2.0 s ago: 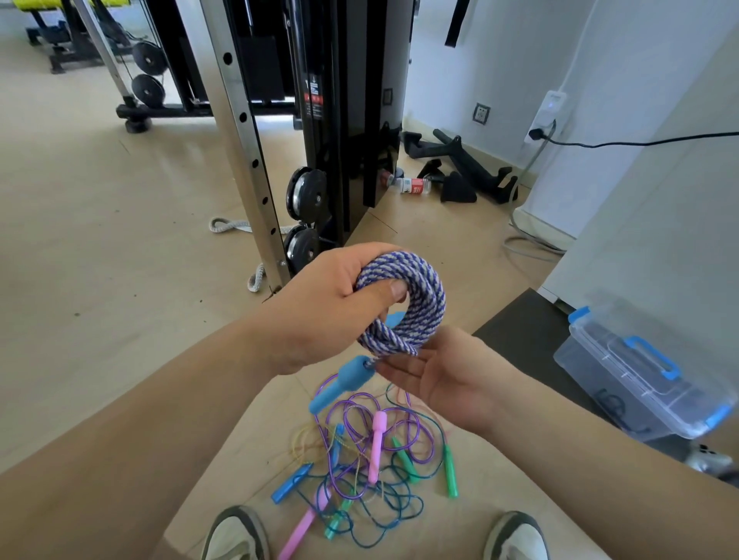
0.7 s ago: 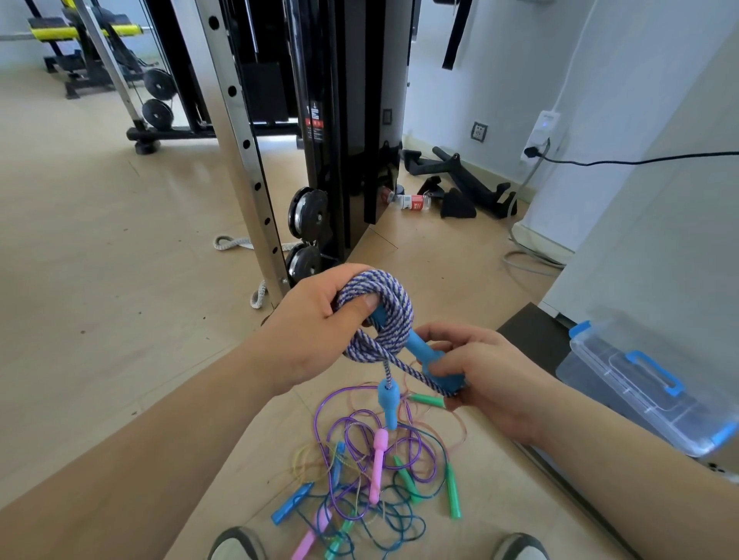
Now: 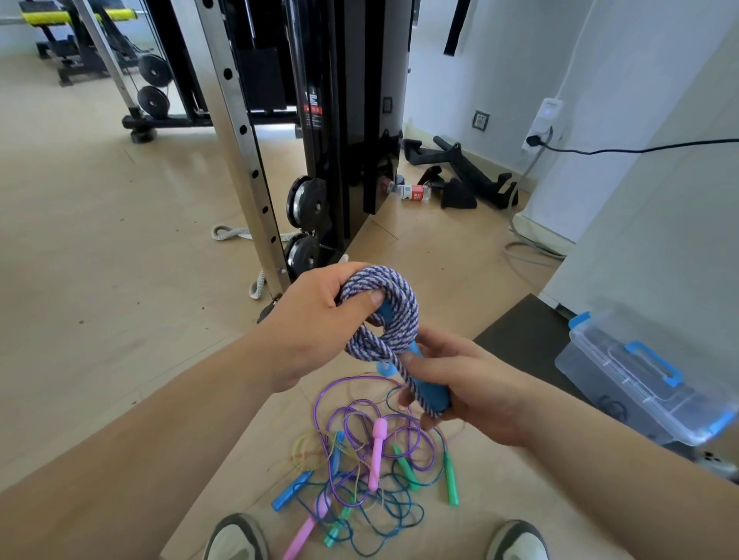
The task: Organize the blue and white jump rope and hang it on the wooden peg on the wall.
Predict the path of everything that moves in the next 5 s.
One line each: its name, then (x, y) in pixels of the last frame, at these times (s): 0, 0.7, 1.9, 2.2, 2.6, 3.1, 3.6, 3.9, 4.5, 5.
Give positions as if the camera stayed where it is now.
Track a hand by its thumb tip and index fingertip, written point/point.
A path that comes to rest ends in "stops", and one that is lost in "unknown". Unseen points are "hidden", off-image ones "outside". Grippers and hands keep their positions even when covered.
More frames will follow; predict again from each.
blue and white braided jump rope: (385, 316) (378, 339) (402, 341) (431, 348) (429, 348) (427, 335) (420, 347) (414, 330) (391, 329) (414, 338)
left hand: (373, 290)/(394, 283) (368, 311)/(393, 291) (393, 318)/(420, 298) (417, 320)/(442, 307) (414, 317)/(444, 293) (412, 307)/(432, 278) (409, 314)/(429, 296) (402, 299)/(414, 279) (381, 303)/(399, 287) (405, 316)/(421, 295)
right hand: (392, 357)/(381, 335) (432, 332)/(410, 306) (447, 382)/(416, 343) (467, 327)/(438, 297) (436, 312)/(432, 277) (427, 339)/(419, 309) (435, 337)/(414, 326) (419, 324)/(422, 318) (452, 389)/(436, 359) (410, 369)/(407, 331)

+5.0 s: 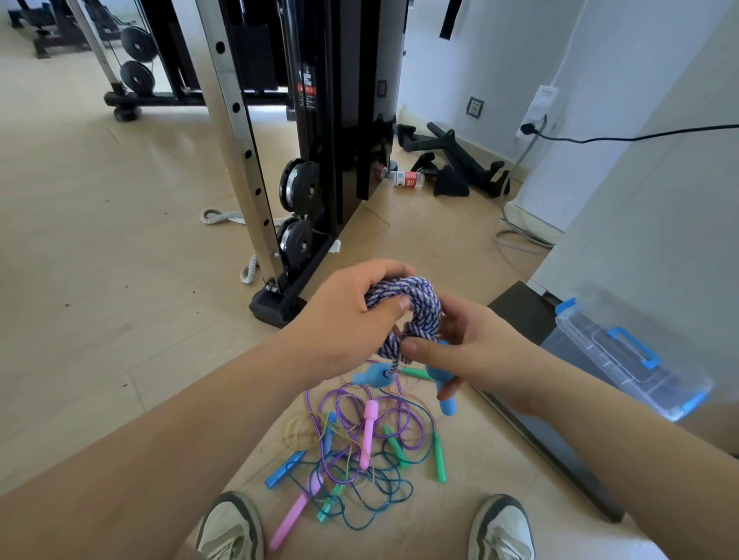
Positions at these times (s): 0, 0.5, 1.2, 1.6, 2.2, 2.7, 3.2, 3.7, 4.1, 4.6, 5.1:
blue and white braided jump rope: (408, 318) (409, 318) (448, 311) (424, 320) (467, 315) (458, 289) (476, 307) (461, 296) (438, 295) (433, 296) (419, 311)
left hand: (400, 295)/(416, 276) (403, 287)/(406, 262) (461, 314)/(434, 311) (411, 302)/(419, 339) (409, 363)/(436, 345) (427, 389)/(427, 349) (444, 364)/(463, 338) (453, 334)/(456, 311) (422, 320)/(401, 336) (425, 297)/(413, 331) (417, 319)/(400, 340)
right hand: (404, 347)/(401, 311) (407, 314)/(404, 319) (442, 310)/(436, 324) (429, 286)/(415, 308) (478, 274)/(462, 305) (492, 245)/(468, 297) (489, 266)/(474, 304) (481, 268)/(452, 302) (452, 272)/(423, 294) (452, 266)/(428, 282) (417, 295)/(420, 299)

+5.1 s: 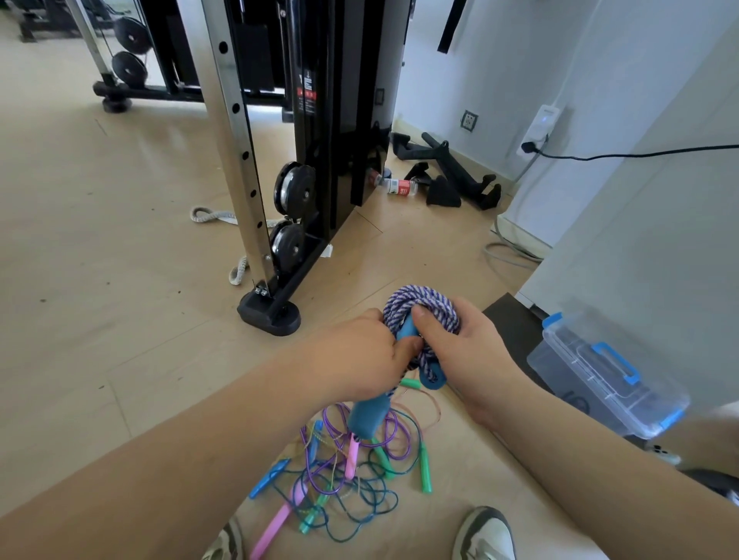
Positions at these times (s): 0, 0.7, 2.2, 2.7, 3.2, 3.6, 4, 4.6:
blue and white braided jump rope: (417, 323) (419, 318) (404, 334) (419, 330) (416, 280) (459, 198) outside hidden
left hand: (414, 331)/(396, 351) (427, 348)/(420, 359) (398, 324)/(385, 320) (417, 338)/(414, 325) (409, 266)/(415, 280) (454, 201)/(450, 208) outside outside
right hand: (415, 307)/(418, 311) (422, 309)/(414, 314) (422, 351)/(413, 323) (420, 348)/(415, 309) (404, 349)/(410, 338) (430, 274)/(438, 248) outside outside

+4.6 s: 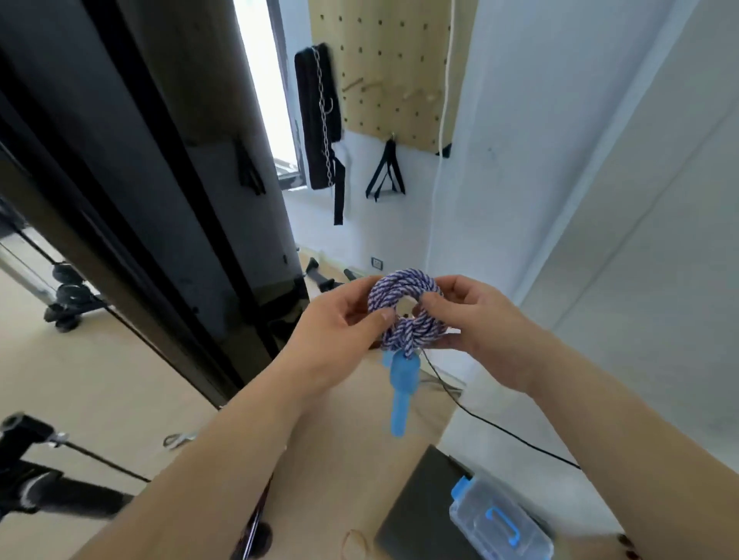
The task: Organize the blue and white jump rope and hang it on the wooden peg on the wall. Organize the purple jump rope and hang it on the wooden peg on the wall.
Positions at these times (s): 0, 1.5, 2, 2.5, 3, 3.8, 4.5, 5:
blue and white braided jump rope: (405, 314) (344, 55) (343, 74) (352, 66) (347, 64) hidden hidden hidden
left hand: (386, 315)/(396, 283) (338, 65)/(339, 55) (338, 91)/(341, 81) (341, 83)/(347, 77) (315, 131)/(316, 124) (284, 375)/(280, 377) outside outside
right hand: (422, 299)/(418, 295) (351, 69)/(352, 62) (351, 86)/(351, 79) (359, 71)/(361, 67) (312, 116)/(316, 121) (264, 341)/(270, 342) outside outside

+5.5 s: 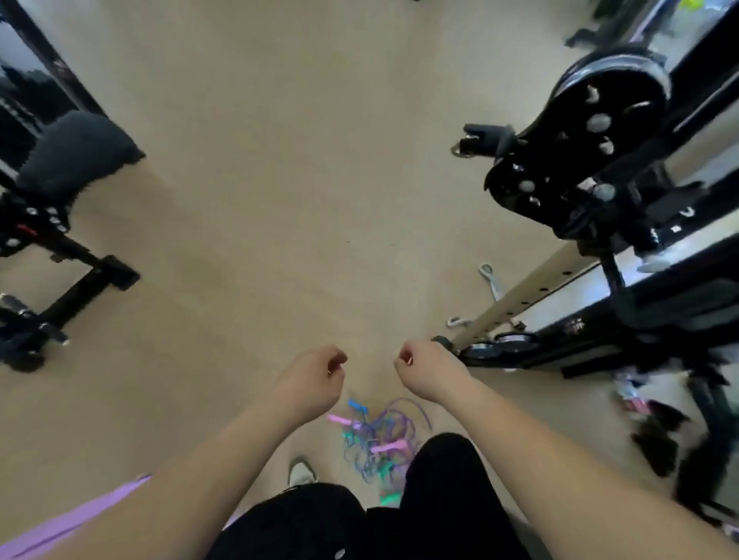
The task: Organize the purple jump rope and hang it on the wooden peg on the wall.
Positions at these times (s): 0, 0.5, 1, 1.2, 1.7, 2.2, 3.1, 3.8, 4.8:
purple jump rope with pink handles: (387, 441) (387, 441) (387, 441) (387, 441) (397, 439) (396, 436) (410, 447) (417, 466) (412, 457)
left hand: (338, 370)/(343, 362) (424, 436)/(431, 429) (403, 426)/(399, 426) (397, 431)/(397, 432) (392, 428)/(400, 426) (391, 426)/(395, 423) (407, 440)/(408, 446) (399, 446)/(418, 457) (433, 430)/(437, 426)
right hand: (397, 359)/(400, 366) (481, 459)/(479, 472) (435, 461)/(430, 470) (422, 457)/(416, 461) (405, 448)/(400, 451) (399, 438)/(408, 440) (423, 484)/(439, 464) (432, 458)/(422, 455) (416, 449)/(406, 451)

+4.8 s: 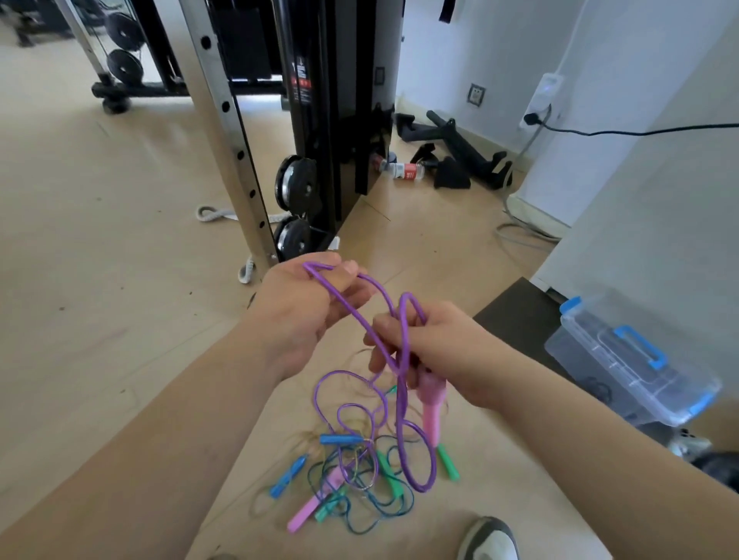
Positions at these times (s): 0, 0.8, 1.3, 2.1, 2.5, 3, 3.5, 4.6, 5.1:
purple jump rope with pink handles: (393, 358) (406, 349) (397, 370) (421, 342) (388, 350) (420, 365) (415, 356) (403, 342) (414, 374)
left hand: (352, 270)/(350, 266) (336, 294)/(341, 315) (381, 310)/(384, 320) (372, 326)/(391, 325) (324, 251)/(338, 254) (418, 412)/(417, 422) (345, 254)/(375, 267) (412, 381)/(412, 384) (397, 298)/(377, 333)
right hand: (377, 325)/(376, 352) (494, 341)/(500, 367) (495, 338)/(498, 318) (473, 316)/(481, 304) (455, 399)/(403, 389) (477, 241)/(437, 248) (431, 339)/(424, 361) (437, 265)/(423, 271) (404, 310)/(383, 340)

